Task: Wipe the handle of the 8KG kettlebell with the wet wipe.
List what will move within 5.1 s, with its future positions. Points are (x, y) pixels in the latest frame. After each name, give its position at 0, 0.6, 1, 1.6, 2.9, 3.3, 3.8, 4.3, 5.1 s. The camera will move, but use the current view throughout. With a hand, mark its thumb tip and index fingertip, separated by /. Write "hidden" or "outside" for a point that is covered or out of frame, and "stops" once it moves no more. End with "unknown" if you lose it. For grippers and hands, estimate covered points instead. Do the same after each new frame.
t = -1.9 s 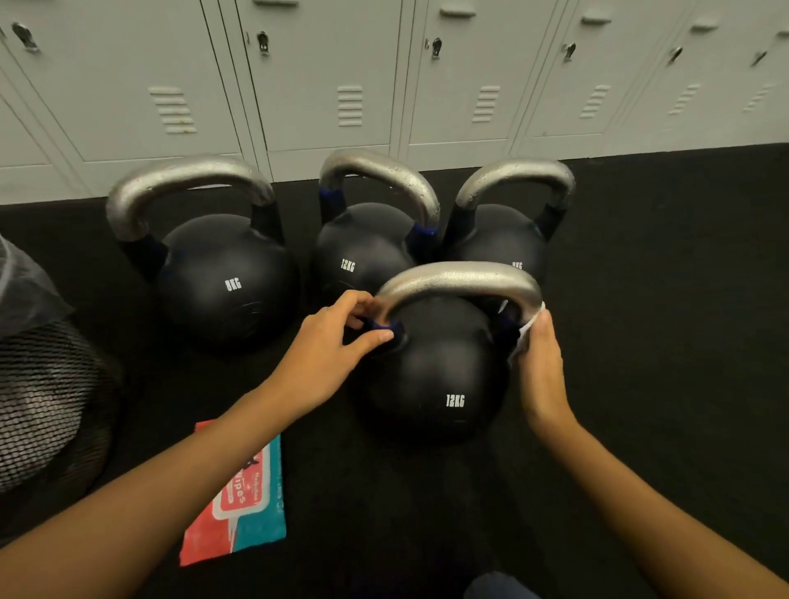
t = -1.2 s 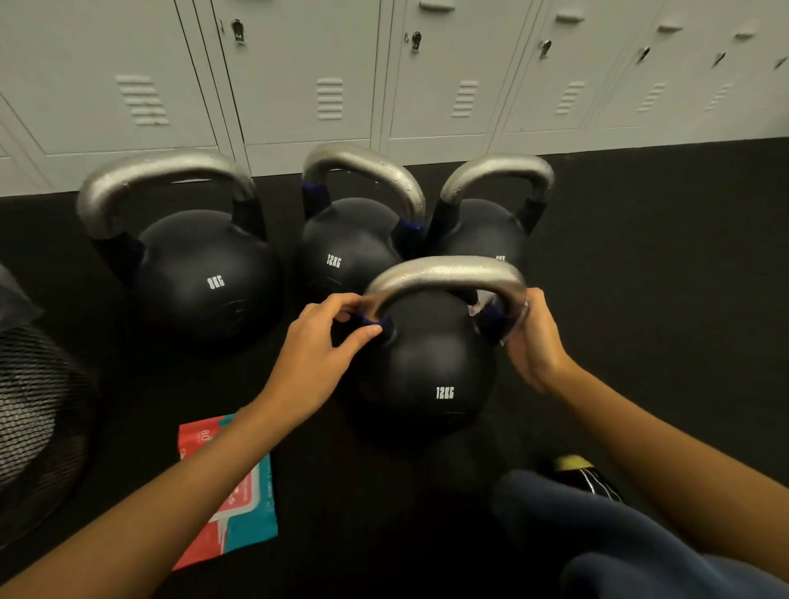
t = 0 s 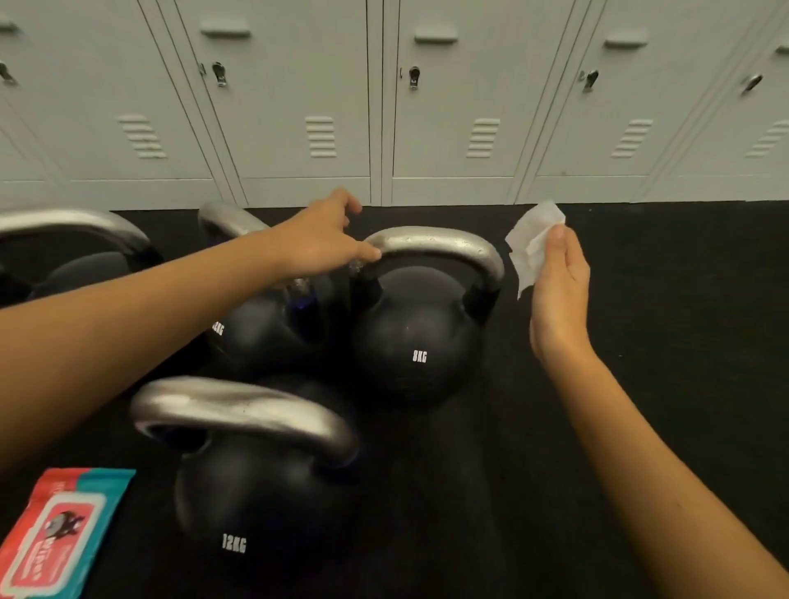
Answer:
white wet wipe: (531, 243) (500, 300) (476, 281) (492, 307) (484, 299) (491, 272) (492, 273) (488, 293) (508, 276)
left hand: (384, 255)/(364, 211) (367, 293)/(356, 263) (371, 283)/(359, 264) (386, 293)/(367, 282) (361, 300)/(362, 272) (370, 303)/(358, 280) (376, 302)/(360, 272) (381, 301)/(363, 281) (383, 295)/(368, 285)
right hand: (553, 229)/(525, 235) (494, 283)/(464, 285) (481, 253)/(464, 283) (497, 292)/(463, 285) (468, 307)/(488, 273) (472, 281)/(495, 251) (470, 280)/(493, 248) (466, 295)/(483, 272) (501, 279)/(483, 310)

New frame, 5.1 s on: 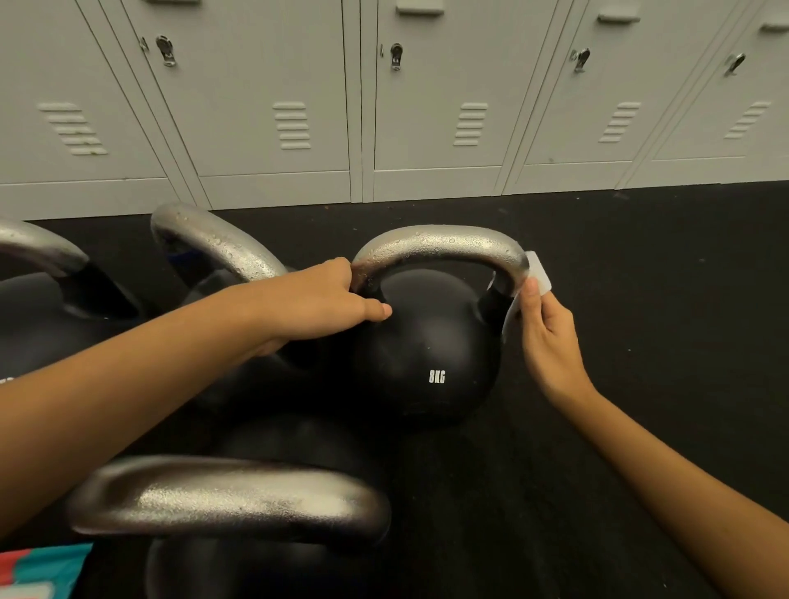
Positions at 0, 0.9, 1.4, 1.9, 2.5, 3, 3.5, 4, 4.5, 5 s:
white wet wipe: (533, 277) (514, 241) (506, 253) (508, 251) (514, 265) (510, 262) (488, 241) (467, 249) (474, 253) (472, 265)
left hand: (398, 311)/(370, 296) (404, 325)/(364, 293) (392, 323)/(364, 291) (393, 323)/(362, 291) (400, 323)/(365, 290) (398, 325)/(367, 290) (393, 325)/(367, 289) (394, 327)/(368, 282) (394, 327)/(368, 279) (397, 329)/(367, 290)
right hand: (526, 281)/(504, 317) (536, 235)/(492, 225) (531, 239)/(501, 216) (526, 230)/(481, 228) (523, 263)/(514, 226) (515, 262)/(509, 227) (478, 221)/(475, 262) (438, 198)/(446, 266) (458, 228)/(454, 261) (472, 223)/(470, 253)

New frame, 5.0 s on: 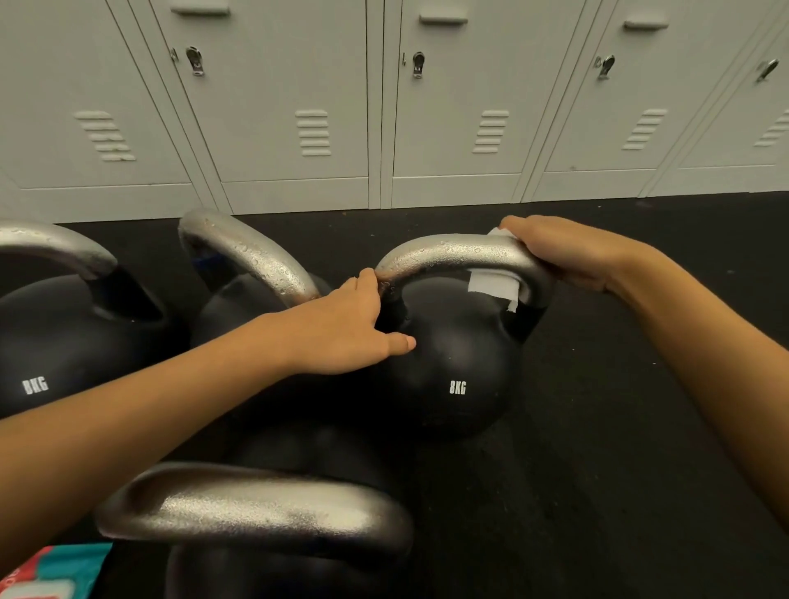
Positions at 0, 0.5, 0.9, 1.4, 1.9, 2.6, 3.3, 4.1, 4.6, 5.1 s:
white wet wipe: (496, 274) (507, 281) (492, 274) (498, 273) (524, 253) (541, 281) (515, 292) (503, 248) (492, 273) (469, 274)
right hand: (496, 232)/(494, 262) (514, 241)/(491, 262) (492, 226)/(472, 261) (507, 230)/(499, 266) (539, 247)/(500, 239) (548, 290)/(550, 248) (541, 273)/(507, 286) (522, 231)/(508, 264) (486, 225)/(491, 263) (456, 231)/(464, 257)

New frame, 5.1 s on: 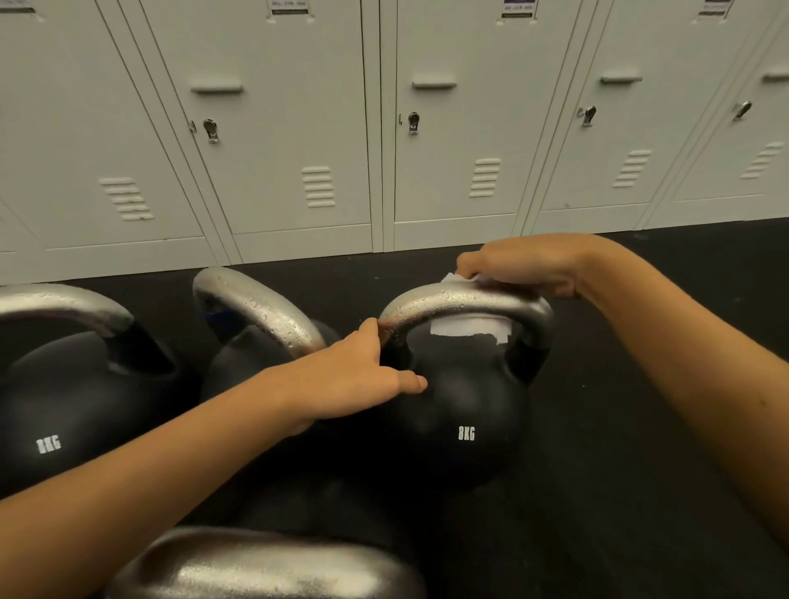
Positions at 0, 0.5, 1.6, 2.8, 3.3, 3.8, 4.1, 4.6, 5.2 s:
white wet wipe: (470, 319) (442, 318) (508, 301) (482, 302) (518, 307) (467, 292) (405, 306) (398, 307) (400, 311)
left hand: (433, 380)/(398, 335) (431, 386)/(397, 339) (500, 256)/(503, 253) (450, 329)/(488, 283) (475, 319)/(531, 299) (464, 269)/(463, 299) (418, 284)/(415, 311) (402, 291)/(409, 299) (405, 299)/(421, 318)
right hand: (455, 277)/(464, 302) (408, 276)/(436, 295) (514, 266)/(505, 250) (567, 253)/(494, 289) (585, 252)/(497, 296) (577, 255)/(497, 293) (576, 257)/(499, 293) stops

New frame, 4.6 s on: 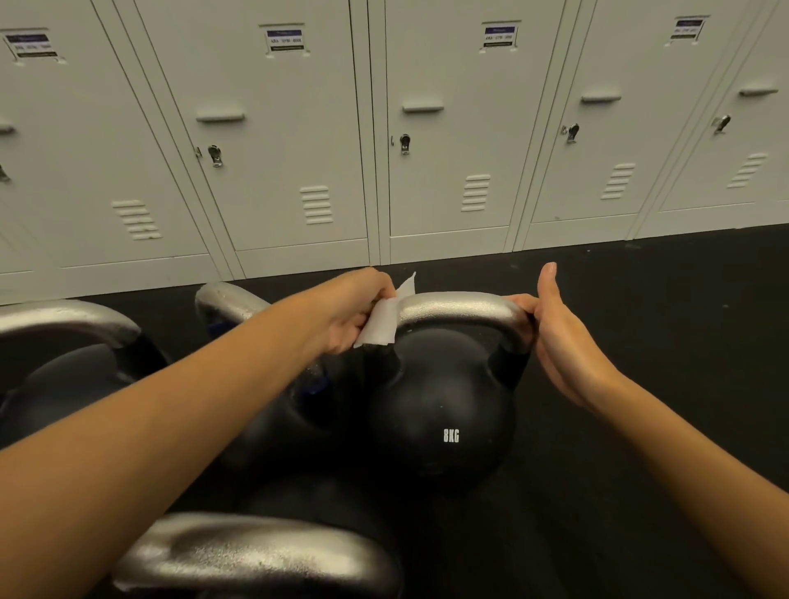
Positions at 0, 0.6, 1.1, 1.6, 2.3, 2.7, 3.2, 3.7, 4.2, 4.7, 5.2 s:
white wet wipe: (385, 316) (386, 320) (372, 350) (462, 289) (374, 343) (417, 325) (439, 330) (388, 338) (437, 311) (411, 311) (392, 306)
left hand: (388, 301)/(394, 309) (391, 309)/(406, 326) (368, 327)/(392, 339) (434, 287)/(435, 288) (382, 331)/(404, 332) (405, 262)/(425, 314) (450, 266)/(447, 326) (385, 312)/(402, 335) (435, 260)/(439, 282) (390, 281)/(408, 280) (335, 276)/(360, 280)
right hand: (546, 268)/(478, 302) (545, 269)/(479, 302) (544, 270)/(479, 300) (513, 283)/(481, 306) (510, 284)/(481, 315) (509, 285)/(480, 313) (509, 283)/(481, 322) (510, 285)/(481, 322) (511, 267)/(495, 252) (426, 322)/(408, 294) (399, 335)/(373, 339)

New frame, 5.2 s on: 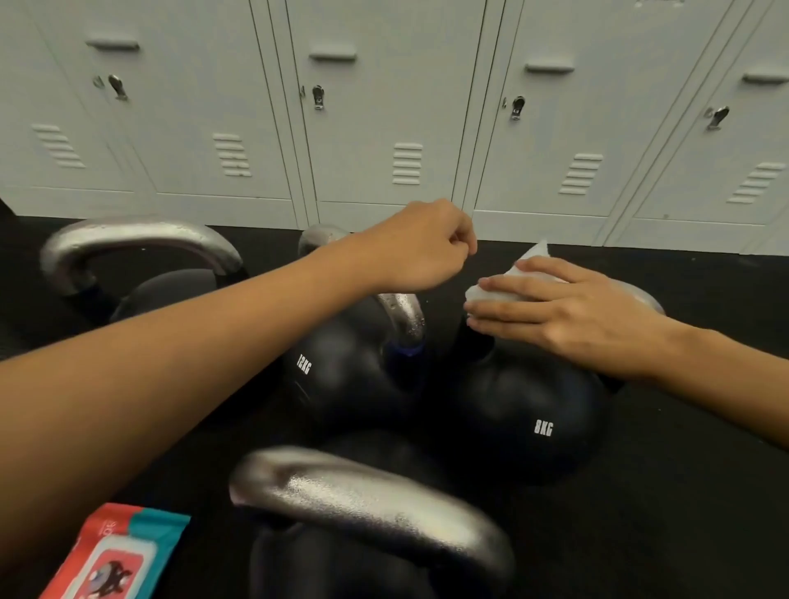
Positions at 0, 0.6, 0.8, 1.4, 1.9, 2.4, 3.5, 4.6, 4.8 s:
white wet wipe: (508, 279) (547, 283) (500, 281) (561, 296) (512, 301) (511, 291) (490, 311) (509, 338) (500, 337)
left hand: (457, 236)/(479, 245) (479, 240)/(491, 251) (480, 243)/(495, 254) (507, 280)/(517, 283) (509, 284)/(508, 286) (456, 225)/(475, 223) (479, 240)/(500, 233) (494, 285)/(513, 289) (496, 285)/(515, 287)
right hand: (515, 312)/(476, 311) (578, 321)/(530, 282) (524, 315)/(480, 295) (581, 309)/(567, 264) (525, 306)/(506, 267) (508, 280)/(483, 273) (508, 306)/(480, 287) (510, 341)/(489, 301) (494, 350)/(493, 297)

